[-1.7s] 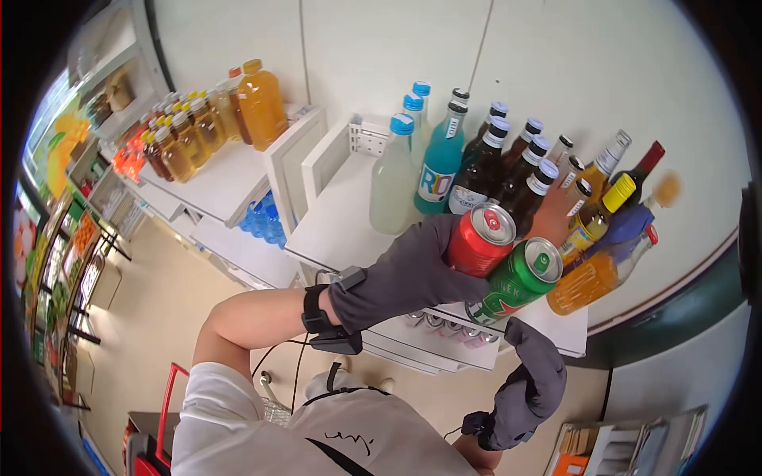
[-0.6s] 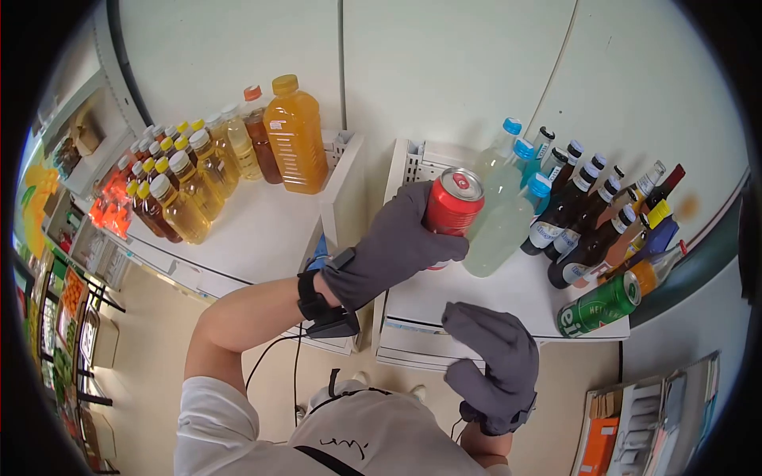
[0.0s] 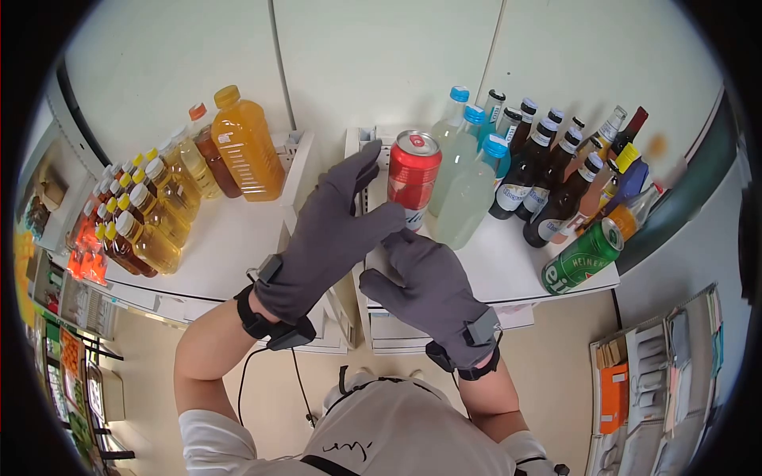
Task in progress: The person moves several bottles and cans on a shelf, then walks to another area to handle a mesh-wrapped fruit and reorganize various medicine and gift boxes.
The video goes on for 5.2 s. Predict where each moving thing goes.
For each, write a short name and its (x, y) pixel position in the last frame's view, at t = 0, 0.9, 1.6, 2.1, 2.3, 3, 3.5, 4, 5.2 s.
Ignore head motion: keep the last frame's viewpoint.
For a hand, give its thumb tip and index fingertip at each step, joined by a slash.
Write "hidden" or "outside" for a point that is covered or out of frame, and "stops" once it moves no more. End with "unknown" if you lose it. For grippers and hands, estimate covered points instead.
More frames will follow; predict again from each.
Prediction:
red Budweiser can: (412, 178) (420, 154) (418, 145) (423, 133) stops
green Heineken can: (582, 257) (582, 257) (582, 257) (582, 257) (581, 254) (504, 241) (455, 240) (432, 236) (421, 182)
left hand: (396, 211)/(377, 154) (419, 216)/(408, 216) (407, 204)/(398, 205) (406, 213)/(412, 211) (398, 205)/(408, 202) (395, 218)/(415, 212) (409, 273)/(412, 243) (392, 288)/(392, 253) (400, 265)/(407, 242)
right hand: (374, 280)/(381, 239) (475, 362)/(461, 315) (618, 309)/(615, 288) (584, 289)/(590, 262) (568, 288)/(574, 259) (496, 284)/(496, 254) (457, 295)/(465, 244) (441, 309)/(459, 244) (423, 304)/(419, 254)

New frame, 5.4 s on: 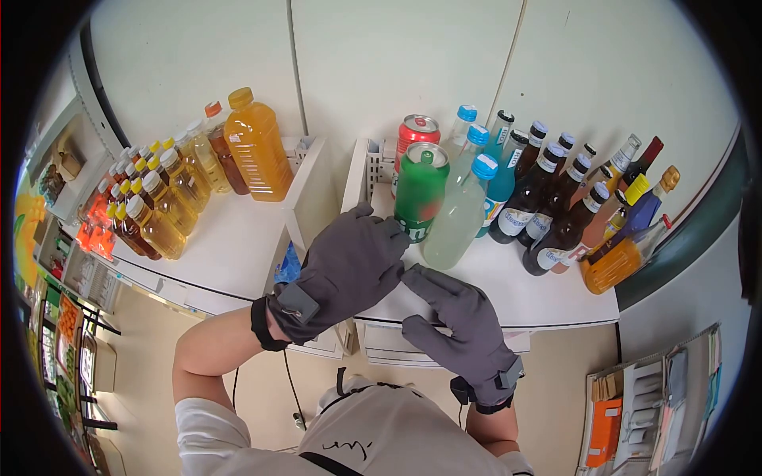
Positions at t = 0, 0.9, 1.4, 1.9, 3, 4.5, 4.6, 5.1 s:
left hand: (395, 267)/(401, 245) (399, 259)/(407, 248) (405, 251)/(410, 248) (414, 274)/(420, 265) (423, 278)/(424, 267) (352, 401)/(351, 386) (348, 414)/(347, 401) (296, 457)/(291, 448)
right hand: (409, 324)/(409, 277) (427, 325)/(426, 279) (425, 327)/(423, 280) (448, 304)/(458, 266) (464, 287)/(480, 255) (416, 399)/(381, 402) (411, 401)/(377, 407) (302, 430)/(289, 435)

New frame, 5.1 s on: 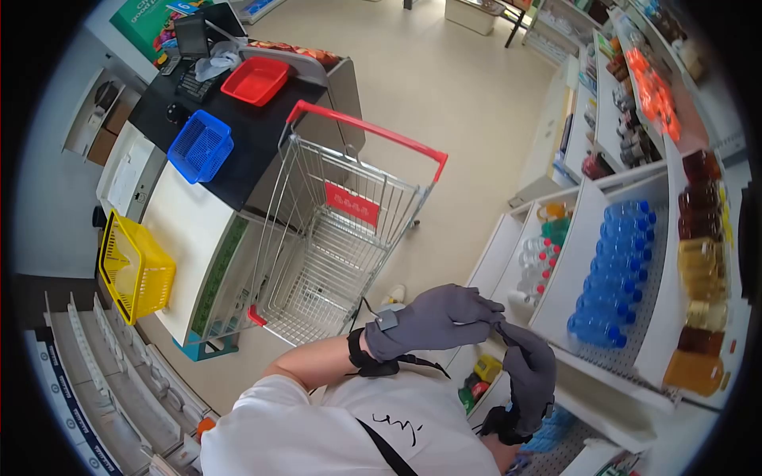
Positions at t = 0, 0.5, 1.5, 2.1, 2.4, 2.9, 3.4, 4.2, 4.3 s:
left hand: (484, 332)/(494, 328) (423, 217)/(435, 207) (537, 72)/(542, 73) outside outside outside outside outside outside
right hand: (512, 354)/(508, 330) (507, 195)/(496, 176) (575, 67)/(566, 61) outside/(507, 0) outside outside outside outside outside

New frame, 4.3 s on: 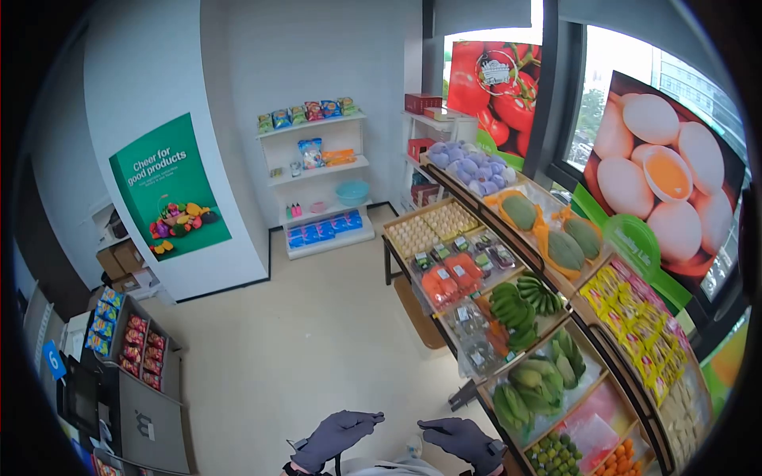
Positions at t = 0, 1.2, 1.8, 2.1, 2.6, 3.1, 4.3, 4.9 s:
left hand: (369, 425)/(377, 420) (320, 245)/(325, 241) (348, 188)/(351, 187) (374, 174)/(378, 175) (417, 146)/(422, 138) (433, 153)/(440, 146) (419, 135)/(428, 144) (416, 153)/(426, 153)
right hand: (425, 434)/(423, 422) (350, 244)/(350, 247) (374, 193)/(373, 196) (393, 182)/(395, 188) (393, 176)/(398, 183) (390, 178)/(396, 185) (410, 143)/(426, 135) (412, 142)/(426, 145)

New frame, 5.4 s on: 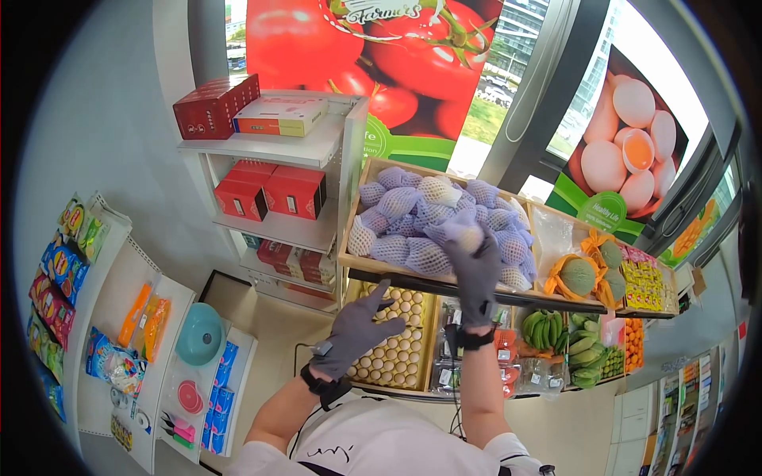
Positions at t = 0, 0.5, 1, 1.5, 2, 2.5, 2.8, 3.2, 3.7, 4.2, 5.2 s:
fruit in purple foam mesh: (464, 236) (482, 214) (460, 232) stops
bright red gift box: (240, 200) (240, 200) (240, 200) (240, 200) (240, 200) (240, 200) (240, 200) (240, 200) (241, 204) (239, 210) (268, 189)
left hand: (400, 324)/(385, 286) (383, 348)/(368, 322) (347, 373)/(336, 354) (233, 363)/(237, 348) (205, 340)/(211, 335) (221, 256)/(226, 253) (233, 235)/(232, 227) (219, 188)/(216, 187) (221, 192)/(223, 191) (216, 198)/(223, 202) (246, 194)/(245, 182)
right hand: (453, 241)/(472, 223) (473, 222)/(494, 201) (464, 266)/(468, 248) (278, 348)/(278, 335) (239, 306)/(236, 305) (270, 233)/(267, 234) (286, 224)/(292, 222) (266, 212)/(281, 205) (245, 218)/(263, 204) (245, 224)/(262, 208) (281, 201)/(284, 191)

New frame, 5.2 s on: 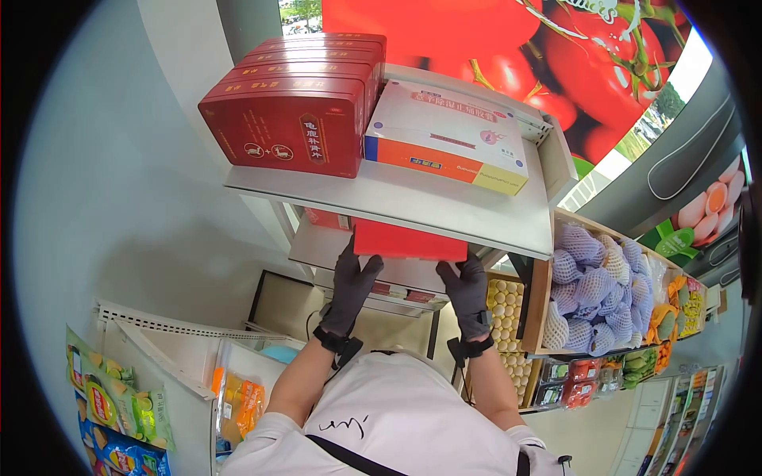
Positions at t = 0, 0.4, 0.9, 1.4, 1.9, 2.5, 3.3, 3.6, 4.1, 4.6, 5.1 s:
bright red gift box: (411, 243) (427, 233) (426, 232) hidden hidden hidden hidden hidden hidden hidden hidden
white and orange medicine box: (446, 136) (446, 136) (446, 136) (446, 136) (453, 131) (456, 135) (473, 140) (484, 153) (391, 165) (276, 286) (336, 258)
left hand: (380, 256)/(370, 233) (401, 220)/(396, 205) (396, 222)/(392, 208) (390, 239)/(404, 200) (430, 181)/(405, 127) (450, 177)/(416, 123) (448, 172)/(404, 122) (451, 198)/(410, 150) (309, 318)/(227, 262) (245, 337)/(230, 327) (292, 270)/(283, 262)
right hand: (439, 266)/(444, 252) (460, 231)/(466, 221) (454, 234)/(469, 222) (486, 243)/(488, 176) (501, 190)/(508, 155) (518, 177)/(531, 152) (541, 181)/(552, 163) (552, 192)/(558, 178) (503, 266)/(541, 206) (341, 326)/(333, 271) (359, 295)/(365, 268)

